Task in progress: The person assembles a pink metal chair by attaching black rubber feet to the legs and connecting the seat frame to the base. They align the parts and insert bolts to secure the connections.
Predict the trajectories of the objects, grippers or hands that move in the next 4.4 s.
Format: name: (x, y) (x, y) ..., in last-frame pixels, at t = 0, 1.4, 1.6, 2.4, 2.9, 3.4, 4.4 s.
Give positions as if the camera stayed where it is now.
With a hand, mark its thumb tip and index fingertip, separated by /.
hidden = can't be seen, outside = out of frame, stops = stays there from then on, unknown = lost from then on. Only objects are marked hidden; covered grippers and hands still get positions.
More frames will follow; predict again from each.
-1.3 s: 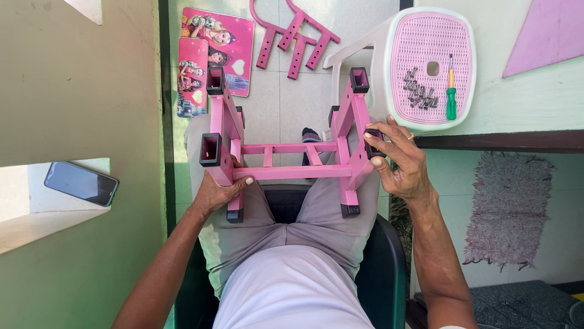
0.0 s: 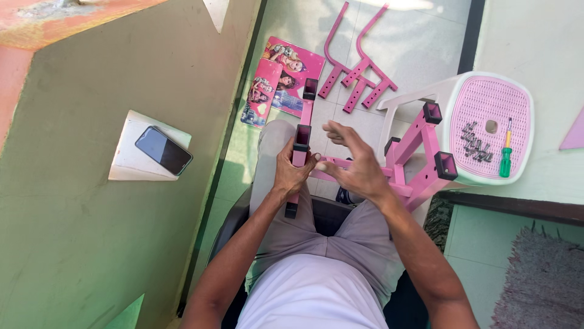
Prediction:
pink metal chair frame: (360, 169) (372, 170) (377, 171) (368, 174) (369, 178) (365, 179) (360, 167)
black rectangular sleeve cap: (302, 137) (328, 131) (325, 136) (301, 161) (301, 168) (296, 169) (303, 153)
black rectangular sleeve cap: (445, 165) (451, 179) (457, 192) (454, 194) (455, 197) (453, 199) (462, 189)
left hand: (322, 155)/(309, 151) (314, 169)/(310, 160) (313, 175)/(309, 163) (320, 176)/(305, 168) (320, 175)/(305, 170) (317, 174)/(308, 163) (312, 165)/(311, 156)
right hand: (316, 166)/(329, 121) (349, 125)/(325, 122) (343, 133)/(323, 125) (291, 184)/(299, 151) (293, 187)/(296, 162) (294, 180)/(290, 167) (381, 194)/(374, 140)

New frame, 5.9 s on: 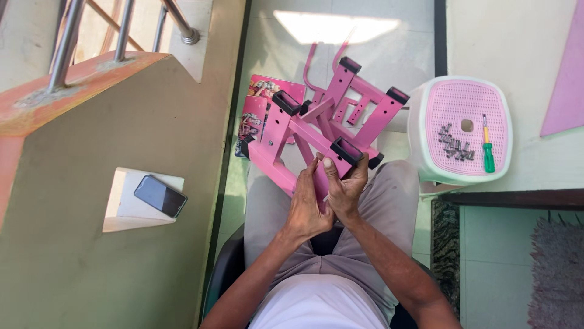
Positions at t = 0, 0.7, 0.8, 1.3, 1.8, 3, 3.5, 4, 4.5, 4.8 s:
pink metal chair frame: (319, 137) (291, 166) (292, 165) (294, 176) (298, 168) stops
black rectangular sleeve cap: (346, 151) (291, 184) (290, 184) (351, 145) (312, 170) (301, 185) (303, 186) (303, 189) (299, 192) (297, 192)
black rectangular sleeve cap: (398, 95) (361, 142) (360, 141) (366, 143) (372, 146) (366, 148) stops
left hand: (329, 198)/(312, 155) (297, 210)/(286, 191) (297, 212)/(287, 193) (298, 218)/(292, 195) (298, 221)/(289, 199) (295, 219)/(290, 194) stops
right hand: (327, 159)/(342, 150) (302, 195)/(288, 166) (301, 195)/(284, 172) (370, 155)/(351, 139) (332, 170)/(310, 161) (314, 198)/(299, 182) (314, 201)/(299, 181) (308, 209)/(296, 179) (306, 207)/(292, 183) (304, 206)/(292, 184)

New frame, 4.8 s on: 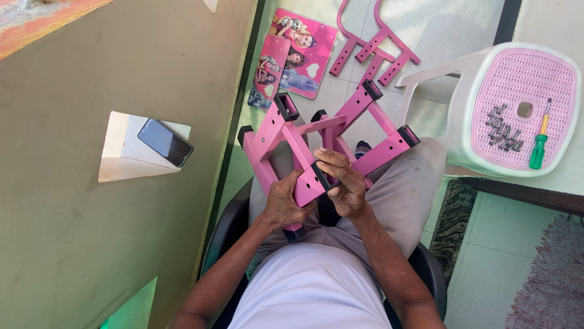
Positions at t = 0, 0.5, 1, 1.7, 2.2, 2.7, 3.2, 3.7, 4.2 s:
pink metal chair frame: (322, 147) (322, 156) (323, 144) (365, 143) (366, 154) (358, 151) stops
black rectangular sleeve cap: (322, 176) (321, 171) (281, 144) (311, 93) (314, 104) stops
black rectangular sleeve cap: (409, 136) (407, 138) (424, 115) (475, 161) (463, 159) (544, 122) (473, 142) (463, 152) (465, 160)
black wedge-shaped rubber foot: (295, 233) (293, 235) (279, 223) (284, 174) (288, 184) stops
left hand: (312, 202)/(310, 174) (308, 202)/(308, 177) (288, 182)/(284, 151) (308, 141)/(314, 123) (327, 135)/(316, 130) (318, 134)/(312, 131) stops
right hand: (328, 194)/(317, 166) (433, 194)/(435, 131) (396, 176)/(442, 122) (459, 170)/(471, 143) (464, 165)/(458, 145) (578, 135)/(547, 111) (493, 146)/(473, 134) (469, 156)/(462, 139) (459, 169)/(460, 145)

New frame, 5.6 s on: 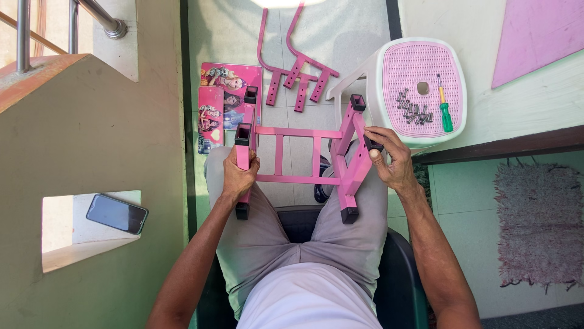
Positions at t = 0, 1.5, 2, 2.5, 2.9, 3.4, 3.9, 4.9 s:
black rectangular sleeve cap: (243, 134) (251, 104) (245, 108) (248, 109) stops
black rectangular sleeve cap: (373, 143) (368, 112) (354, 104) (350, 106) stops
black wedge-shaped rubber foot: (242, 210) (245, 191) (245, 188) (248, 186) stops
black wedge-shaped rubber foot: (349, 215) (358, 196) (361, 183) stops
left hand: (257, 159)/(251, 156) (261, 149)/(259, 139) (257, 153)/(255, 144) (252, 139)/(239, 125) (242, 167)/(243, 150) (259, 201)/(250, 171) stops
right hand: (368, 152)/(365, 133) (367, 137)/(385, 107) (353, 200)/(361, 166) (348, 195)/(358, 167) (351, 194)/(359, 163) (351, 194)/(359, 165) (354, 196)/(359, 168) (356, 195)/(358, 167)

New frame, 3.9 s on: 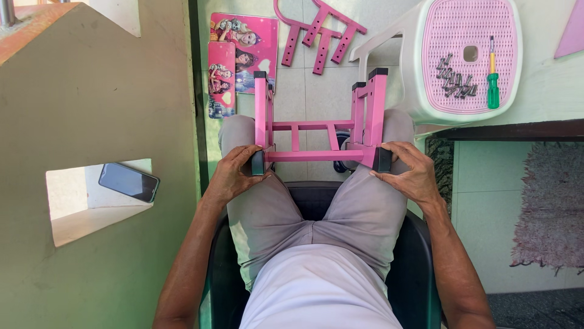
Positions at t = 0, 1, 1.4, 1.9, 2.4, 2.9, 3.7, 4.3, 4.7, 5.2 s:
black wedge-shaped rubber foot: (257, 163) (259, 163) (259, 162) (259, 163) (253, 164) (217, 150) (236, 171) (250, 165) (253, 163) (255, 164)
black wedge-shaped rubber foot: (382, 160) (382, 161) (382, 159) (384, 161) (405, 154) (406, 159) (398, 163) (398, 165) (394, 165) (400, 161)
left hand: (268, 176)/(261, 146) (266, 175)/(263, 146) (267, 175)/(264, 145) (266, 177)/(264, 146) (264, 176)/(259, 146) (243, 166)/(230, 127) (231, 187)/(253, 145) (263, 184)/(255, 149) (266, 179)/(257, 147) (266, 180)/(260, 148)
right hand: (373, 176)/(382, 145) (376, 175)/(381, 144) (377, 174)/(381, 143) (378, 178)/(381, 146) (392, 171)/(407, 136) (392, 174)/(404, 137) (400, 180)/(396, 144) (393, 184)/(396, 145) (389, 184)/(392, 147) (390, 178)/(400, 140)

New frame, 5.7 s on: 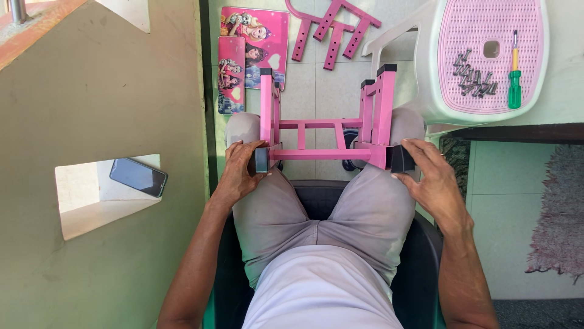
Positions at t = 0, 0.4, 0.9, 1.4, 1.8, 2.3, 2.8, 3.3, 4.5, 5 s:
right hand: (394, 178)/(402, 140) (389, 179)/(394, 142) (384, 179)/(397, 144) (381, 173)/(401, 149) (380, 176)/(399, 148) (382, 173)/(396, 150) (383, 172)/(399, 155) (384, 178)/(396, 148) (386, 179)/(391, 146) (387, 187)/(398, 144)

